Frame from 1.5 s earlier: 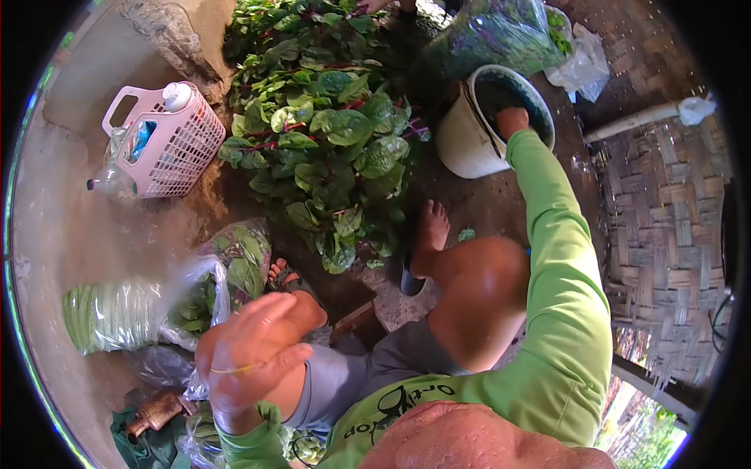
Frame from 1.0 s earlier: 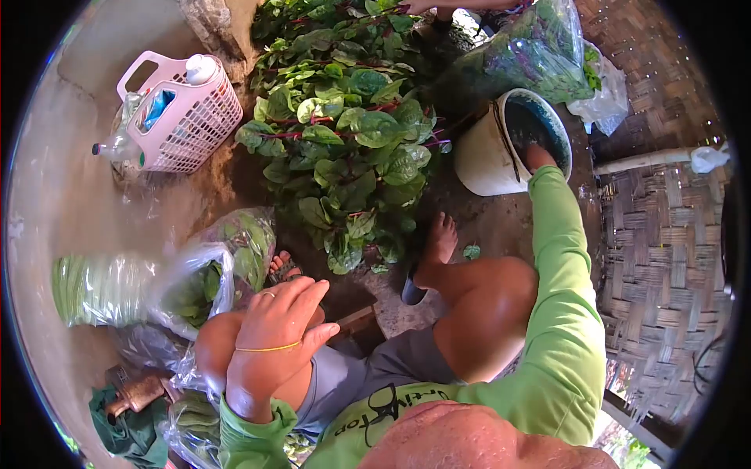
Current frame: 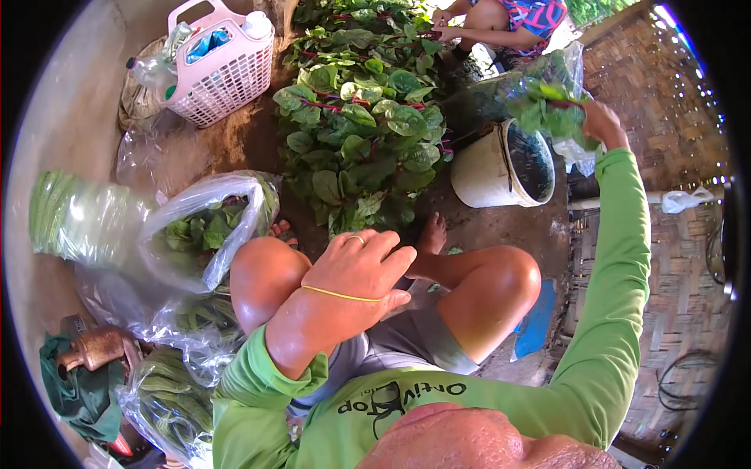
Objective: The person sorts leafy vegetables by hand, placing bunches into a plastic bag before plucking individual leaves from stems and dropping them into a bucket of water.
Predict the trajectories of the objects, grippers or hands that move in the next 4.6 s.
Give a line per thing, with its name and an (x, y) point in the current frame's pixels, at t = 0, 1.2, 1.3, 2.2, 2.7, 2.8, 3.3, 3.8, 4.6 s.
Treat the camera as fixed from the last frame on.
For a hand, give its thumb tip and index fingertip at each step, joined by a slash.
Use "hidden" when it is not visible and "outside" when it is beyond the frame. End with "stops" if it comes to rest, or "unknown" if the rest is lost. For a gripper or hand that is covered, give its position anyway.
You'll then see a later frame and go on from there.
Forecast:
bunch of red-stemmed leafy greens: (548, 111) (373, 75) (380, 73) (224, 119) (151, 234) (166, 225) (176, 236) (186, 239) (194, 230)
open clear plastic bag of leafy greens: (211, 229) (211, 229) (211, 229) (218, 236) (228, 246) (223, 243) (212, 229) (202, 233) (205, 230)
left hand: (403, 297)/(412, 253) (346, 291)/(338, 260) (238, 264)/(216, 234) (150, 261)/(129, 260) (136, 245)/(140, 243) (134, 242)/(142, 245) (124, 228)/(129, 221) (134, 251)/(127, 235) (155, 190)/(140, 182)
right hand: (591, 128)/(584, 111) (439, 67)/(431, 54) (442, 72)/(435, 56) (252, 117)/(244, 96) (189, 252)/(179, 236) (211, 233)/(198, 213) (235, 235)/(215, 234) (246, 231)/(229, 225) (514, 77)/(506, 76)

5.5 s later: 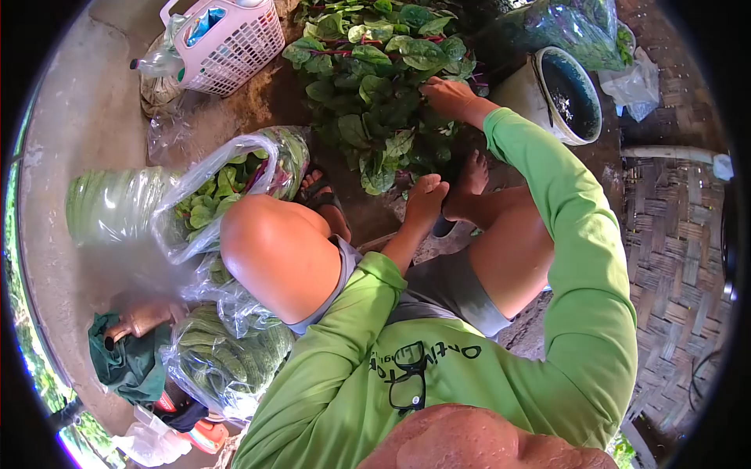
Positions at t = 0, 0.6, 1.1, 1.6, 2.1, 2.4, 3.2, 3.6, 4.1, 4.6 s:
bunch of red-stemmed leafy greens: hidden (397, 155) (390, 154) (380, 150) (382, 163) (374, 157) (370, 166) (367, 167) (357, 157) (357, 159)
left hand: (445, 185)/(438, 177) (452, 195)/(446, 186) (445, 201)/(441, 195) (404, 183)/(402, 179) (381, 187)/(378, 183) (386, 180)/(389, 180) (380, 179)/(375, 188) (378, 177)/(365, 184) (375, 167)/(363, 167) (376, 167)/(364, 171)
right hand: (431, 99)/(427, 94) (442, 161)/(440, 160) (435, 109)/(436, 107) (415, 160)/(419, 162) (416, 177)/(417, 175) (415, 176)/(417, 173) (401, 188)/(401, 187) (399, 184)/(399, 183) stops

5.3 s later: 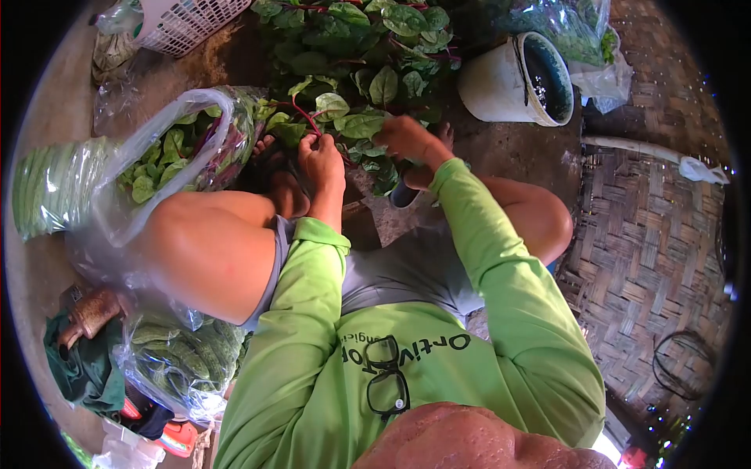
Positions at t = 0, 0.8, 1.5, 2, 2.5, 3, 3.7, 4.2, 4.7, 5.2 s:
bunch of red-stemmed leafy greens: (311, 121) (318, 127) (328, 123) (332, 124) (299, 116) (303, 118) (292, 107) (330, 120) (323, 123) (305, 120)
red-stemmed leafy sprig: hidden hidden hidden hidden hidden (377, 122) (384, 60) (345, 106) hidden hidden
left hand: (326, 135)/(318, 136) (341, 140)/(335, 146) (357, 136)/(355, 137) (360, 134)/(355, 132) (329, 124)/(314, 121) (336, 133)/(323, 132) (329, 112)/(314, 110) (357, 128)/(348, 123) (351, 132)/(338, 132) (328, 131)/(310, 133)
right hand: (377, 144)/(373, 137) (417, 92)/(416, 90) (383, 143)/(380, 138) (378, 156)/(373, 148) (417, 120)/(417, 120) (399, 137)/(397, 136) (438, 87)/(437, 86) (372, 142)/(368, 135) (382, 134)/(380, 133) (390, 141)/(387, 139)

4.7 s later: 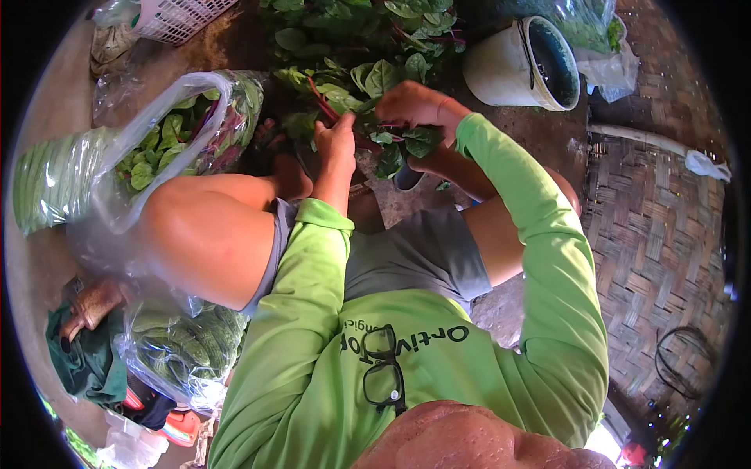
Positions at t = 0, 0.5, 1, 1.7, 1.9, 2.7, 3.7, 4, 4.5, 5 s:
bunch of red-stemmed leafy greens: (324, 103) (306, 101) (304, 93) (293, 89) (306, 95) (315, 87) (328, 96) (307, 90) (294, 88) (294, 89)
red-stemmed sprig with large leaves: hidden hidden (399, 113) (431, 54) (437, 44) (390, 49) (338, 92) hidden hidden hidden
left hand: (353, 111)/(339, 113) (329, 112)/(312, 114) (329, 110)/(303, 117) (321, 103)/(294, 111) (337, 106)/(308, 111) (344, 99)/(317, 104) (356, 104)/(364, 111) (334, 106)/(332, 106) (322, 104)/(310, 102) (327, 111)/(317, 111)
right hand: (385, 114)/(383, 114) (394, 123)/(391, 121) (400, 128)/(401, 126) (455, 61)/(445, 65) (457, 57)/(440, 49) (413, 67)/(408, 67) (369, 124)/(359, 119) (416, 66)/(412, 60) (398, 109)/(396, 108) (389, 115)/(391, 115)

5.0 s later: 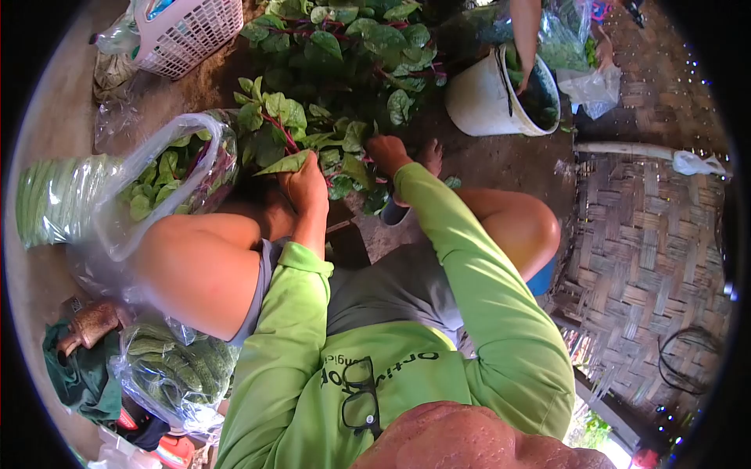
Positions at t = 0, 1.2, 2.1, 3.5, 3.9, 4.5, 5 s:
bunch of red-stemmed leafy greens: (279, 131) (318, 128) (291, 140) (269, 128) (278, 124) (304, 131) (297, 136)
red-stemmed leafy sprig: (358, 147) (347, 103) hidden hidden hidden hidden hidden
red-stemmed leafy sprig: hidden hidden hidden (366, 137) (385, 72) (321, 128) hidden
left hand: (310, 152)/(301, 152) (344, 148)/(336, 142) (319, 153)/(318, 152) (292, 133)/(282, 132) (310, 137)/(298, 132) (327, 143)/(328, 143) (323, 149)/(324, 150)
right hand: (373, 152)/(375, 152) (362, 127)/(361, 125) (368, 117)/(365, 116) (379, 146)/(377, 142) (416, 90)/(404, 85) (344, 151)/(339, 145) (341, 160)/(336, 157)

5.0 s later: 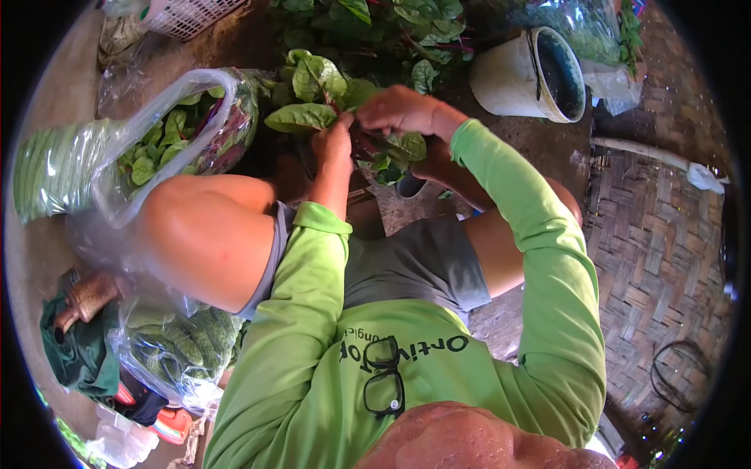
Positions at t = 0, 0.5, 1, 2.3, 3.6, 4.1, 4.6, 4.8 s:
red-stemmed leafy sprig: hidden hidden (395, 95) (403, 27) (357, 91) hidden hidden hidden
left hand: (346, 112)/(346, 114) (323, 109)/(310, 108) (332, 108)/(323, 106) (342, 110)/(333, 110) (347, 105)/(366, 128) (351, 106)/(359, 116) (333, 106)/(339, 116) (327, 114)/(331, 125)
right hand: (367, 124)/(360, 120) (415, 116)/(419, 113) (406, 107)/(413, 102) (440, 49)/(440, 53) (370, 142)/(364, 135) (366, 142)/(355, 129) (420, 94)/(419, 89) (418, 120)/(418, 117)

